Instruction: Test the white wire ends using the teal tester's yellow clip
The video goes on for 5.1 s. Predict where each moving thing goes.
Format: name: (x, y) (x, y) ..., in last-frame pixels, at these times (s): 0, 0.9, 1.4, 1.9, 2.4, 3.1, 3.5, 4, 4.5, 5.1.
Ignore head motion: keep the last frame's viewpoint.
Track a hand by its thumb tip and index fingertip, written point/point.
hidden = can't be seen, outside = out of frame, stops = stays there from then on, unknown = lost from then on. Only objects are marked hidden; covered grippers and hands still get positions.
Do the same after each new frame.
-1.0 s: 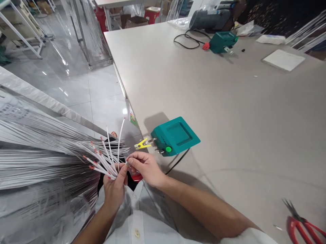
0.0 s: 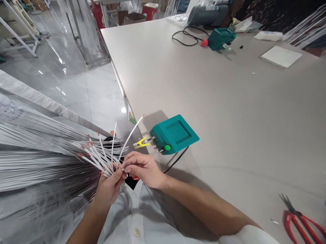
bundle of white wires with red tips: (106, 163) (107, 163) (109, 162) (108, 161) (111, 164) (109, 164) (110, 163) (115, 149) (118, 146) (119, 147)
left hand: (122, 168)/(121, 170) (124, 167)/(124, 168) (126, 165)/(127, 170) (125, 165)/(125, 168) (126, 168)/(127, 166) (124, 167)/(123, 165) (125, 164)/(126, 168) (129, 151)/(128, 143) (132, 149)/(130, 141) (134, 150)/(131, 142)
right hand: (125, 168)/(123, 169) (132, 159)/(132, 166) (127, 161)/(124, 163) (129, 164)/(124, 161) (133, 166)/(134, 170) (128, 165)/(124, 163) (135, 164)/(137, 167) (148, 140)/(145, 137) (150, 138)/(148, 141) (145, 147)/(140, 133)

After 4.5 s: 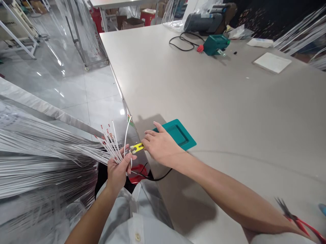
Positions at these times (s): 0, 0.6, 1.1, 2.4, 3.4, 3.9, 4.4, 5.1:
bundle of white wires with red tips: (115, 150) (117, 151) (114, 152) (103, 167) (105, 167) (111, 167) (106, 166) (109, 167)
left hand: (130, 154)/(128, 145) (132, 154)/(129, 146) (130, 156)/(127, 147) (116, 169)/(121, 166) (121, 166)/(122, 162) (128, 169)/(129, 165) (124, 167)/(125, 166) (127, 169)/(127, 169)
right hand: (148, 142)/(146, 146) (142, 151)/(138, 137) (142, 154)/(138, 138) (131, 162)/(125, 159) (125, 173)/(121, 178) (129, 162)/(128, 166) (129, 163)/(125, 165) (128, 163)/(126, 168)

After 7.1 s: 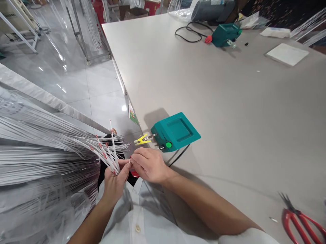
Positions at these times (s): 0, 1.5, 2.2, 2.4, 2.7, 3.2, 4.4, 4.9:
bundle of white wires with red tips: (111, 159) (111, 159) (110, 158) (113, 160) (114, 162) (111, 162) (116, 160) (114, 152)
left hand: (131, 164)/(132, 164) (129, 162)/(129, 163) (129, 162)/(129, 164) (130, 163)/(132, 163) (130, 164)/(132, 163) (128, 164)/(130, 164) (131, 165)/(130, 170) (130, 158)/(129, 147)
right hand: (133, 160)/(131, 162) (129, 157)/(129, 161) (130, 162)/(126, 158) (134, 162)/(131, 163) (133, 159)/(133, 167) (132, 162)/(135, 169) (134, 165)/(135, 166) (147, 145)/(142, 135)

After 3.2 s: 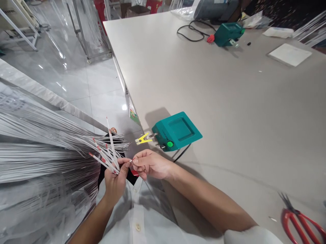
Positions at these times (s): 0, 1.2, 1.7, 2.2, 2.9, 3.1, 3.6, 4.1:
bundle of white wires with red tips: (112, 160) (117, 159) (115, 151) (117, 144) (122, 144) (120, 145) (109, 151) (111, 154)
left hand: (129, 162)/(131, 162) (132, 164)/(130, 168) (131, 156)/(130, 146) (134, 148)/(131, 139) (138, 149)/(134, 139) (136, 149)/(133, 141) (128, 153)/(126, 150) (131, 158)/(132, 159)
right hand: (133, 161)/(136, 168) (135, 163)/(136, 164) (148, 144)/(143, 134) (148, 141)/(148, 137) (148, 143)/(147, 133) (147, 144)/(146, 132) (139, 150)/(135, 144) (131, 155)/(132, 160)

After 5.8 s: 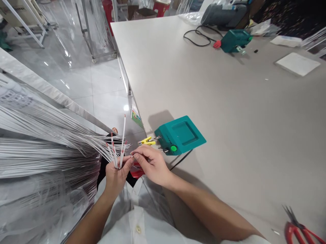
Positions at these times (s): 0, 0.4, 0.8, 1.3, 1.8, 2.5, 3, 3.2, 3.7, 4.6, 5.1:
bundle of white wires with red tips: (116, 157) (115, 158) (120, 158) (111, 157) (112, 157) (112, 157) (118, 160) (121, 161) (117, 167) (116, 151) (122, 146)
left hand: (134, 159)/(134, 157) (131, 161)/(134, 162) (134, 163)/(135, 166) (129, 163)/(132, 168) (129, 162)/(132, 166) (129, 157)/(130, 158) (134, 163)/(137, 162) (131, 163)/(133, 161) (128, 165)/(131, 163) (131, 153)/(130, 144) (138, 150)/(136, 139)
right hand: (136, 154)/(131, 156) (137, 154)/(135, 161) (136, 161)/(130, 158) (132, 162)/(131, 163) (132, 157)/(131, 161) (136, 161)/(136, 164) (135, 160)/(131, 160) (137, 161)/(136, 163) (132, 160)/(136, 166) (151, 145)/(147, 136) (152, 139)/(151, 143)

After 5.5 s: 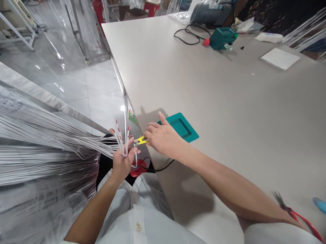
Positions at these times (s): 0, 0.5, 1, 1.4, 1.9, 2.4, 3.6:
bundle of white wires with red tips: (122, 145) (119, 147) (111, 155) (115, 155) (123, 156) (106, 151) (115, 156)
left hand: (136, 148)/(133, 138) (134, 150)/(130, 140) (131, 155)/(130, 155) (133, 157)/(131, 157) (138, 163)/(137, 162) (114, 151)/(120, 155) (131, 158)/(129, 159)
right hand: (146, 139)/(148, 138) (145, 146)/(141, 132) (132, 153)/(129, 153) (133, 155)/(128, 155) (128, 160)/(125, 162) (131, 155)/(130, 160) (134, 153)/(132, 158)

